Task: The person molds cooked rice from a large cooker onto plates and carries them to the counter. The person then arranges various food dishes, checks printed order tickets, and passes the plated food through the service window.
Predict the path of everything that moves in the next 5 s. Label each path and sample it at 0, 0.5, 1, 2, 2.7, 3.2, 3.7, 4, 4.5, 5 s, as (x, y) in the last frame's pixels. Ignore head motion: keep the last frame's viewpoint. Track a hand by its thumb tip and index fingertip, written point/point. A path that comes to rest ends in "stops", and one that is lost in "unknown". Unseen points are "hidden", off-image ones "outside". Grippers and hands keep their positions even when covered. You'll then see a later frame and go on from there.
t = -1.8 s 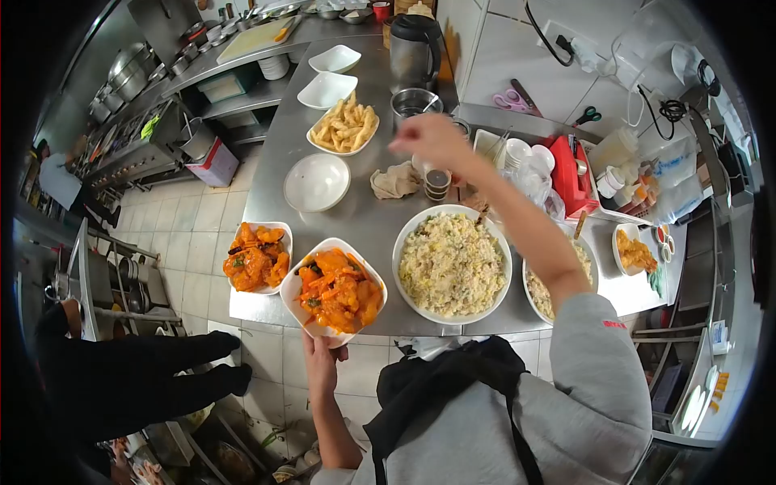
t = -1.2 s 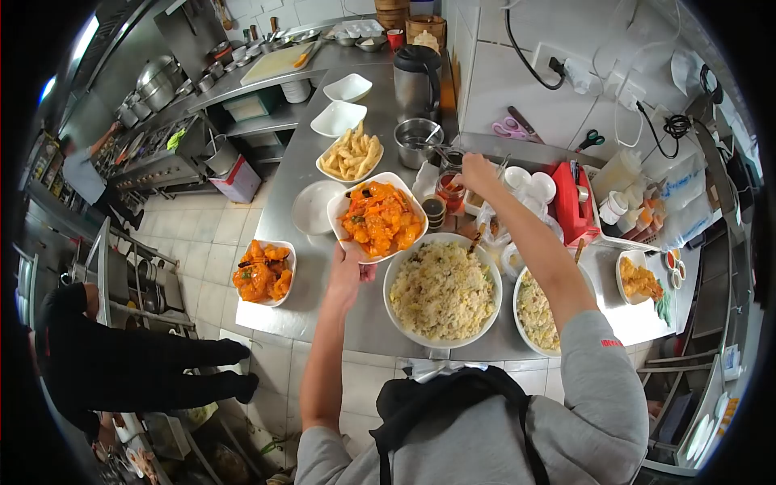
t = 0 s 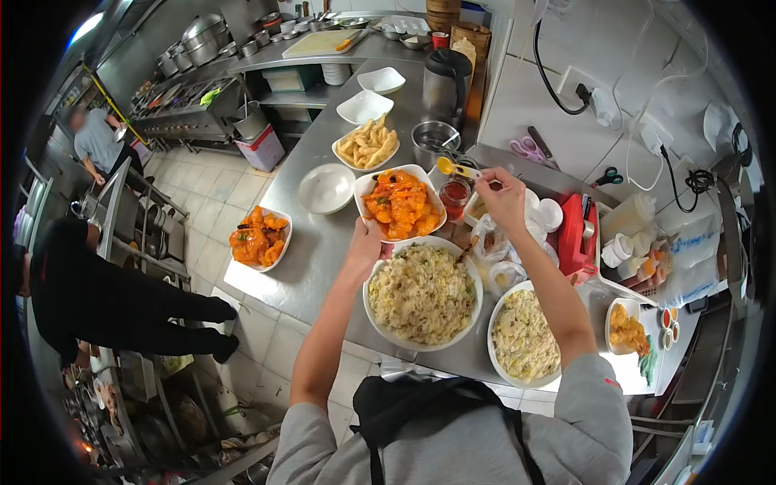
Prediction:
white square bowl of orange glazed food: (400, 204) (377, 205) (279, 300) (281, 291) (305, 294) (575, 391) (603, 394) (591, 386) (594, 382) (599, 388)
small yellow spoon: (456, 169) (380, 165) (233, 229) (452, 192) hidden hidden hidden hidden hidden hidden
beige wiping rag: (394, 204) (394, 204) (394, 204) (394, 204) (430, 373) (618, 392) (625, 395) (641, 389) (616, 390) (613, 424)
left hand: (378, 224)/(381, 221) (354, 228)/(359, 223) (265, 337)/(266, 319) (265, 327)/(265, 310) (271, 324)/(280, 323) (549, 405)/(552, 395) (586, 404)/(590, 393) (573, 401)/(577, 387) (576, 395)/(578, 382) (581, 406)/(585, 390)
right hand: (480, 181)/(480, 180) (415, 170)/(419, 174) (245, 223)/(249, 219) (457, 172)/(467, 167) (437, 363)/(433, 352) (630, 392)/(628, 384) (633, 383)/(625, 382) (645, 384)/(643, 381) (616, 388)/(614, 394) (628, 415)/(625, 414)

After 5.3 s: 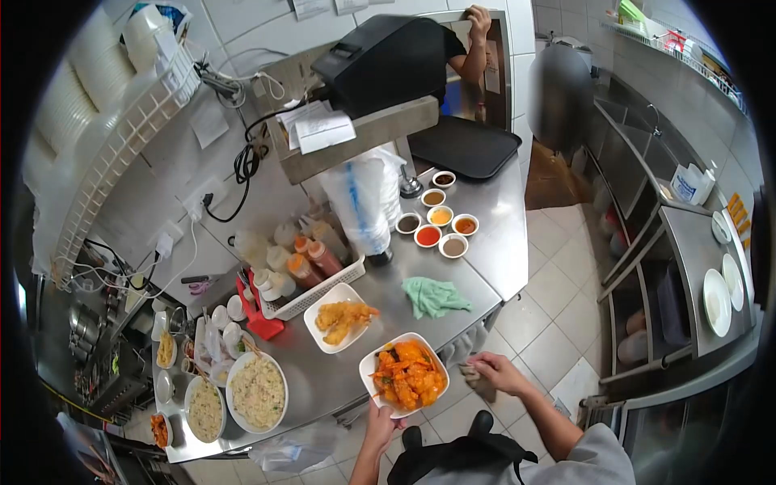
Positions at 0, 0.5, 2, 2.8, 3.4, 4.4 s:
white square bowl of orange glazed food: (405, 375) (457, 351) (458, 349) (507, 354) (531, 373) (519, 265)
beige wiping rag: (480, 381) (506, 354) (555, 372) (537, 345) (516, 315) (538, 297)
left hand: (391, 406)/(388, 388) (437, 387)/(431, 369) (434, 389)/(426, 367) (466, 390)/(464, 365) (480, 391)/(485, 363) (506, 292)/(504, 286)
right hand: (476, 366)/(470, 363) (488, 334)/(489, 337) (556, 377)/(555, 369) (515, 304)/(501, 312) (507, 321)/(500, 317) (540, 281)/(532, 280)

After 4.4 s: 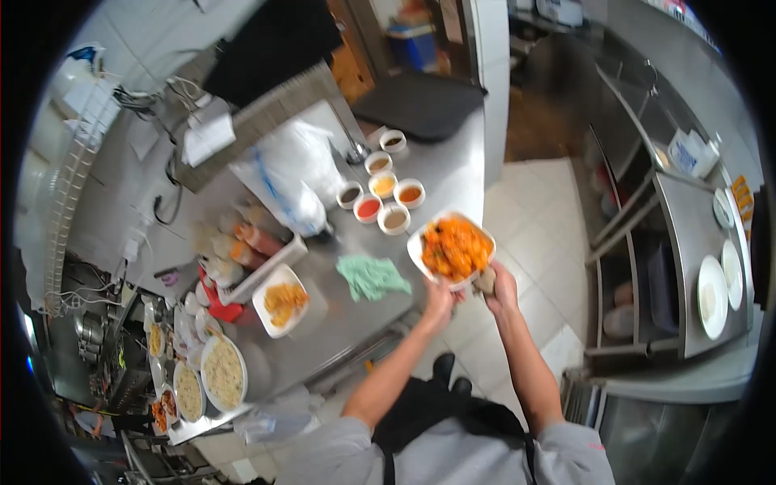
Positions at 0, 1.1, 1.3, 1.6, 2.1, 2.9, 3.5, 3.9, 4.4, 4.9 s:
white square bowl of orange glazed food: (452, 249) (442, 241) (440, 241) (446, 233) (469, 180) (433, 111) (444, 91) stops
beige wiping rag: (485, 281) (486, 275) (483, 279) (469, 284) (495, 250) (523, 217) (362, 319) (353, 297) (362, 305) (362, 305)
left hand: (446, 274)/(445, 266) (422, 265)/(428, 260) (427, 269)/(432, 269) (443, 265)/(444, 266) (469, 215)/(472, 209) (440, 133)/(440, 133) (237, 414)/(248, 408) (148, 420)/(153, 415) (168, 441)/(172, 437) (174, 418)/(176, 418)
right hand: (491, 261)/(483, 259) (483, 248)/(484, 253) (485, 251)/(489, 259) (471, 259)/(474, 266) (498, 227)/(502, 229) (522, 183)/(516, 191) (331, 310)/(343, 318) (329, 319)/(326, 296) (284, 279)/(285, 261) (245, 274)/(245, 264)

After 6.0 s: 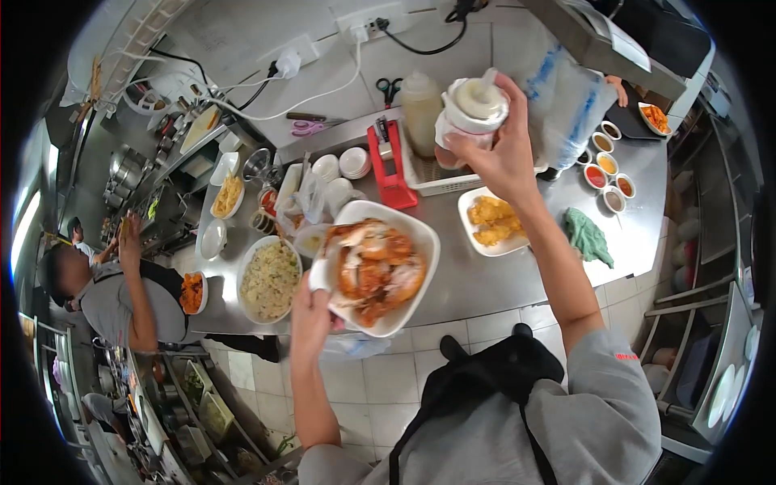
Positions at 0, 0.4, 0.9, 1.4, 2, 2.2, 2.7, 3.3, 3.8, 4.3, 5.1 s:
white square bowl of roast chicken: (376, 268) (587, 251) (644, 235) (605, 228) (435, 271) (428, 269) (421, 250) (427, 227) (456, 227) (431, 210) (576, 238)
squeeze bottle wrapped in white paper: (469, 121) (654, 200) (696, 213) (653, 182) (412, 156) (419, 161) (421, 170) stops
small squeeze bottle of pale sauce: (448, 156) (448, 156) (448, 156) (448, 156) (448, 156) (448, 156) (448, 156) (492, 174) (524, 146) (475, 118) (511, 151)
left hand: (323, 290)/(327, 271) (538, 253)/(533, 235) (609, 233)/(602, 222) (558, 238)/(544, 220) (375, 304)/(372, 286) (374, 300)/(374, 285) (375, 268)/(377, 258) (383, 238)/(386, 233) (412, 235)/(410, 228) (376, 227)/(381, 217) (507, 239)/(512, 223)
right hand: (450, 139)/(478, 94) (647, 220)/(639, 201) (693, 228)/(690, 218) (655, 191)/(650, 175) (411, 162)/(419, 129) (419, 167)/(425, 133) (443, 171)/(453, 139) (504, 192)/(475, 166) (498, 180)/(492, 174) (478, 154)/(481, 115) (617, 205)/(612, 212)

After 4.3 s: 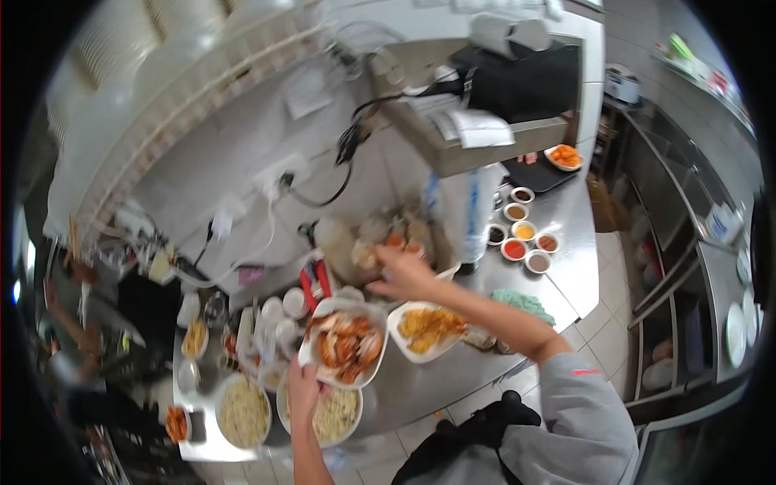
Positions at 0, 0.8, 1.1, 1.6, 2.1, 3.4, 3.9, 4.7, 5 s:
white square bowl of roast chicken: (346, 343) (426, 342) (544, 291) (565, 227) (559, 219) (517, 142) stops
small squeeze bottle of pale sauce: (367, 256) (374, 282) stops
left hand: (311, 362)/(315, 353) (415, 350)/(419, 335) (553, 277)/(554, 269) (577, 222)/(570, 226) (573, 218)/(565, 226) (585, 260)/(580, 251) (583, 260)/(575, 246) stops
right hand: (376, 286)/(372, 252) (526, 274)/(526, 281) (618, 262)/(613, 270) (649, 234)/(646, 240) (549, 56)/(546, 52) (594, 257)/(590, 250) stops

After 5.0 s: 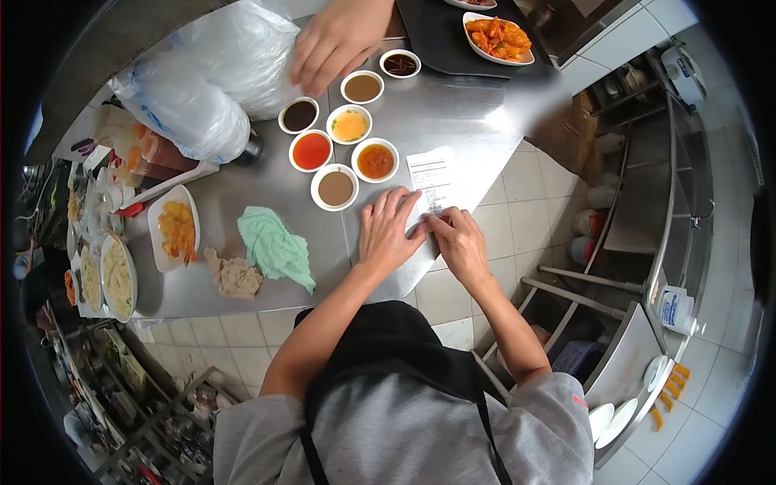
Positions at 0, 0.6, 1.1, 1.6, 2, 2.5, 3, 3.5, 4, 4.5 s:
left hand: (420, 227)/(418, 194) (424, 232)/(420, 196) (306, 301)/(288, 278) (235, 321)/(210, 313) (96, 333)/(61, 323) unknown
right hand: (439, 231)/(431, 219) (459, 192)/(465, 156) unknown

